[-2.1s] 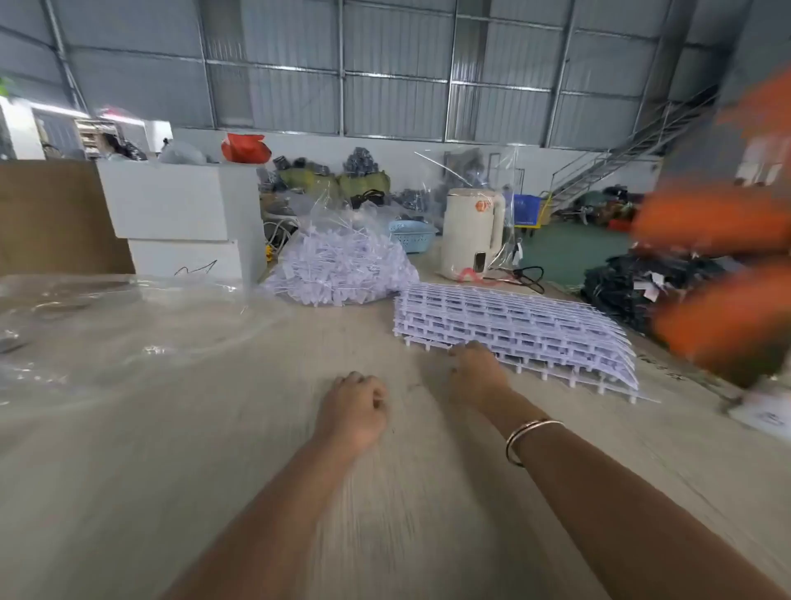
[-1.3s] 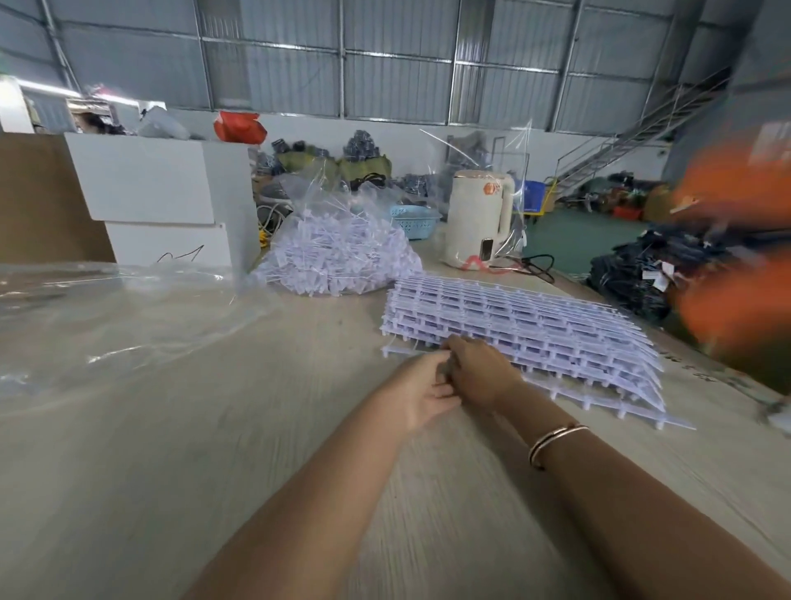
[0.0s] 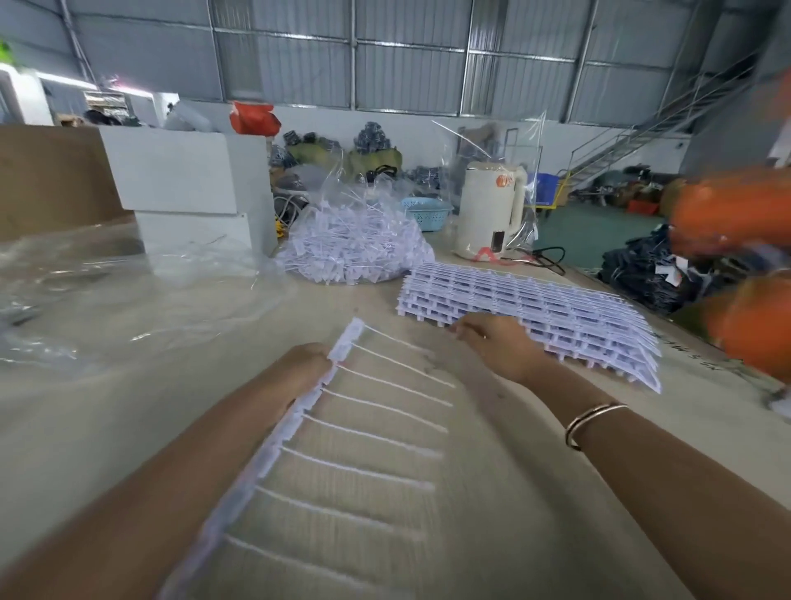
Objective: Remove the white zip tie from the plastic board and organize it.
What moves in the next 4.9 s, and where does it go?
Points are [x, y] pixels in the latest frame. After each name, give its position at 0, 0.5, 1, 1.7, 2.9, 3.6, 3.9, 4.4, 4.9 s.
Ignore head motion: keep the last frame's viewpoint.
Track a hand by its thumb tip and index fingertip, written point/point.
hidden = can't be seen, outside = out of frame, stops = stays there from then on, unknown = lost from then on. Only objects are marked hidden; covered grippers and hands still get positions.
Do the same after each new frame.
white zip tie strip: [309, 433] [276, 408] [248, 426] [227, 430] [225, 431] [260, 428] [261, 426] [258, 427] [250, 420]
left hand: [332, 365]/[334, 369] [374, 373]/[383, 383] [404, 401]/[400, 405] [365, 390]/[373, 372] [344, 390]/[360, 366] [366, 387]/[377, 363] [373, 391]/[354, 413] [379, 395]/[360, 409] [340, 392]/[363, 368]
right hand: [460, 325]/[450, 331] [427, 394]/[415, 378] [408, 395]/[408, 403] [387, 402]/[373, 358] [428, 384]/[397, 380] [398, 408]/[380, 367] [406, 390]/[393, 381] [427, 358]/[424, 382] [430, 393]/[394, 376]

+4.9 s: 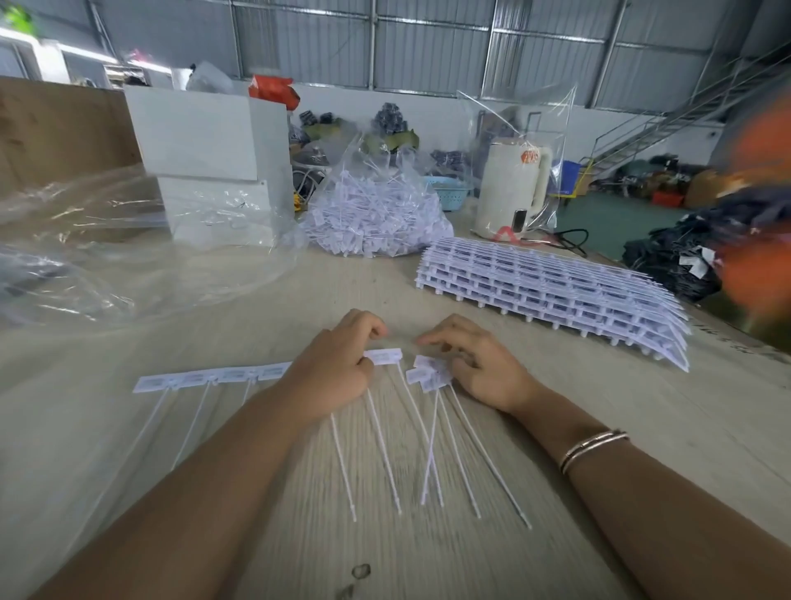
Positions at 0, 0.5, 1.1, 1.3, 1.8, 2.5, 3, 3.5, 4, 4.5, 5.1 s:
white zip tie strip: [272, 374] [319, 364] [314, 363] [311, 362] [332, 359] [332, 359] [319, 357] [340, 354] [354, 357] [355, 365] [368, 351]
left hand: [359, 355]/[383, 332] [382, 351]/[368, 369] [371, 356]/[379, 363] [365, 352]/[381, 347] [382, 337]/[374, 346] [391, 353]/[388, 363] [370, 338]/[356, 353] [389, 340]/[392, 333] [389, 350]/[377, 360] [351, 346]/[379, 323] [389, 347]/[376, 359]
right hand: [450, 359]/[414, 342] [427, 353]/[416, 336] [431, 345]/[411, 333] [418, 359]/[404, 335] [415, 357]/[406, 341] [426, 336]/[433, 358] [448, 321]/[440, 335] [430, 351]/[404, 316] [421, 347]/[412, 343] [442, 350]/[405, 325] [416, 344]/[404, 337]

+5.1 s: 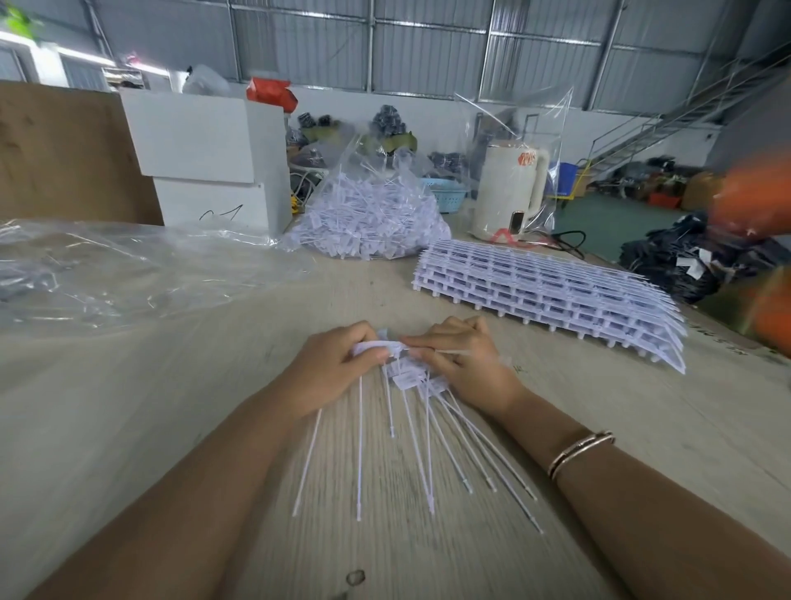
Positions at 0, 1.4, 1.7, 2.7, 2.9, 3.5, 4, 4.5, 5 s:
white zip tie strip: [365, 354] [394, 354] [384, 354] [390, 344] [392, 351] [386, 339] [368, 326] [428, 394] [388, 347]
left hand: [386, 350]/[373, 362] [390, 346]/[400, 349] [384, 351]/[381, 362] [369, 342]/[375, 329] [376, 350]/[384, 337] [387, 338]/[391, 339] [375, 326]/[376, 311] [415, 343]/[374, 397] [366, 361]/[364, 349]
right hand: [413, 347]/[400, 340] [414, 352]/[397, 326] [415, 350]/[403, 334] [444, 360]/[409, 315] [446, 342]/[410, 304] [417, 331]/[420, 346] [432, 345]/[403, 317] [452, 406]/[476, 429] [460, 352]/[427, 360]

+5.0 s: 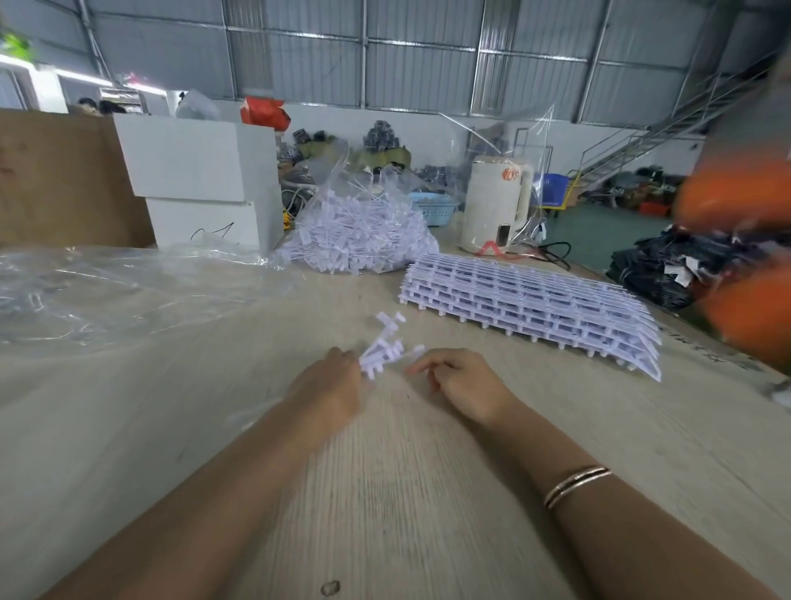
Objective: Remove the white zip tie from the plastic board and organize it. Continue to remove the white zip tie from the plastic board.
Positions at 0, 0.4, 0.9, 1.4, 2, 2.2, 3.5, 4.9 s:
white zip tie strip: [371, 361] [315, 341] [289, 351] stops
white zip tie strip: hidden hidden hidden [501, 311] [384, 402] [392, 352] [464, 378] [455, 384]
left hand: [348, 376]/[347, 363] [322, 348]/[324, 314] [411, 372]/[427, 352] [427, 300]/[447, 311] [363, 356]/[370, 368] [352, 410]/[359, 392] [339, 390]/[342, 386] [346, 381]/[339, 401]
right hand: [439, 366]/[407, 373] [439, 353]/[413, 359] [494, 305]/[489, 296] [455, 297]/[447, 285] [423, 335]/[405, 321] [447, 321]/[441, 325] [356, 386]/[363, 378] [358, 389]/[367, 392]

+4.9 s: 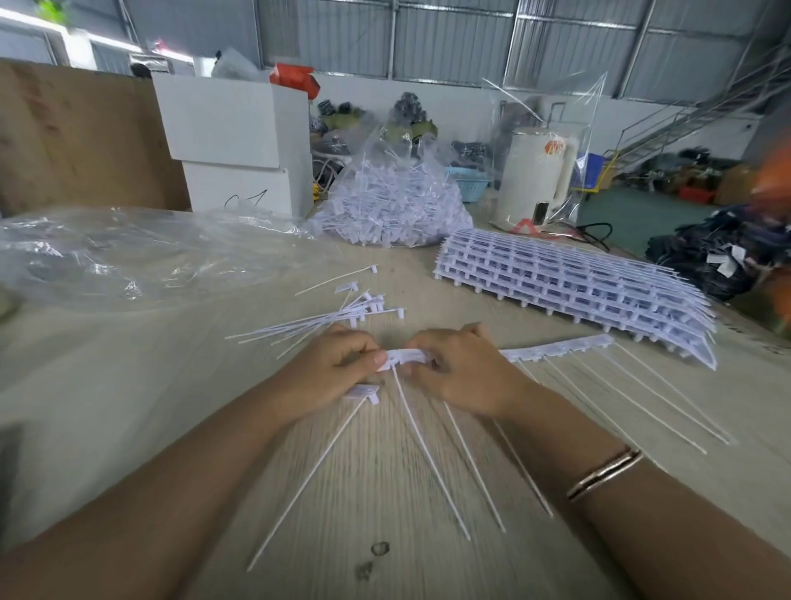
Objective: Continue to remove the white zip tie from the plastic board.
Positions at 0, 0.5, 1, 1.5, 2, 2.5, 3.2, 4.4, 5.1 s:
white zip tie strip: [501, 358] [511, 369] [500, 366] [502, 363] [503, 357] [479, 357] [482, 359] [491, 358] [459, 360]
left hand: [388, 349]/[381, 368] [383, 353]/[378, 368] [389, 341]/[383, 371] [391, 363]/[373, 368] [381, 345]/[391, 347] [385, 356]/[377, 371] [376, 333]/[392, 343] [374, 351]/[367, 365] [380, 353]/[376, 363]
right hand: [399, 358]/[407, 361] [402, 343]/[402, 362] [376, 371]/[385, 340] [403, 349]/[405, 367] [397, 366]/[393, 332] [401, 364]/[402, 354] [385, 371]/[382, 328] [421, 354]/[420, 345] [399, 353]/[403, 358]

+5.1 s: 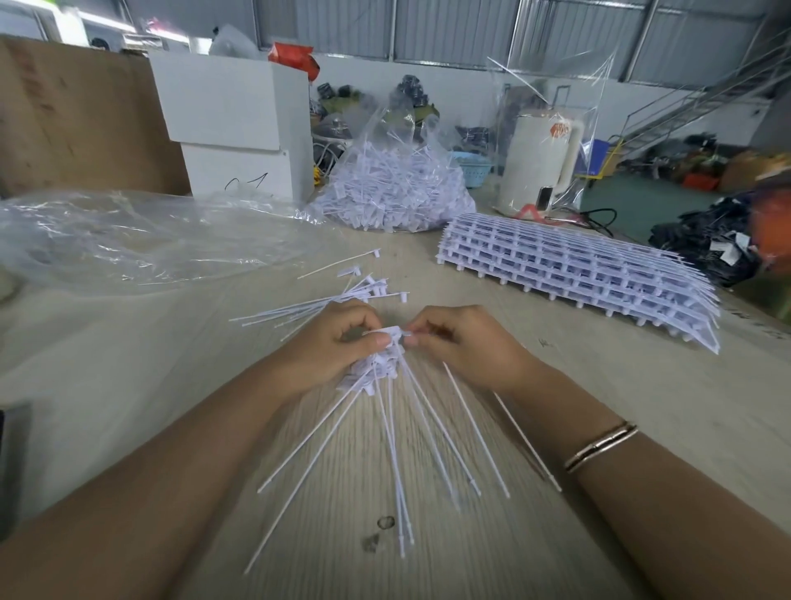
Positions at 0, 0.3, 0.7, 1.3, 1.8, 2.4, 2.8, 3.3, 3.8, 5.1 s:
white zip tie strip: [463, 343] [508, 338] [461, 333] [454, 339] [454, 338] [426, 331] [494, 330] [409, 337] [402, 325] [384, 363]
left hand: [385, 336]/[381, 345] [381, 323]/[375, 337] [398, 330]/[401, 344] [387, 334]/[385, 341] [377, 320]/[388, 318] [392, 332]/[393, 344] [378, 322]/[374, 337] [387, 334]/[389, 338] [391, 322]/[394, 328] [382, 376]/[363, 365]
right hand: [404, 336]/[408, 341] [449, 312]/[447, 314] [378, 350]/[387, 317] [408, 326]/[411, 340] [400, 341]/[402, 313] [404, 339]/[403, 324] [452, 303]/[449, 298] [409, 339]/[388, 301] [410, 317]/[409, 337] [413, 360]/[400, 391]

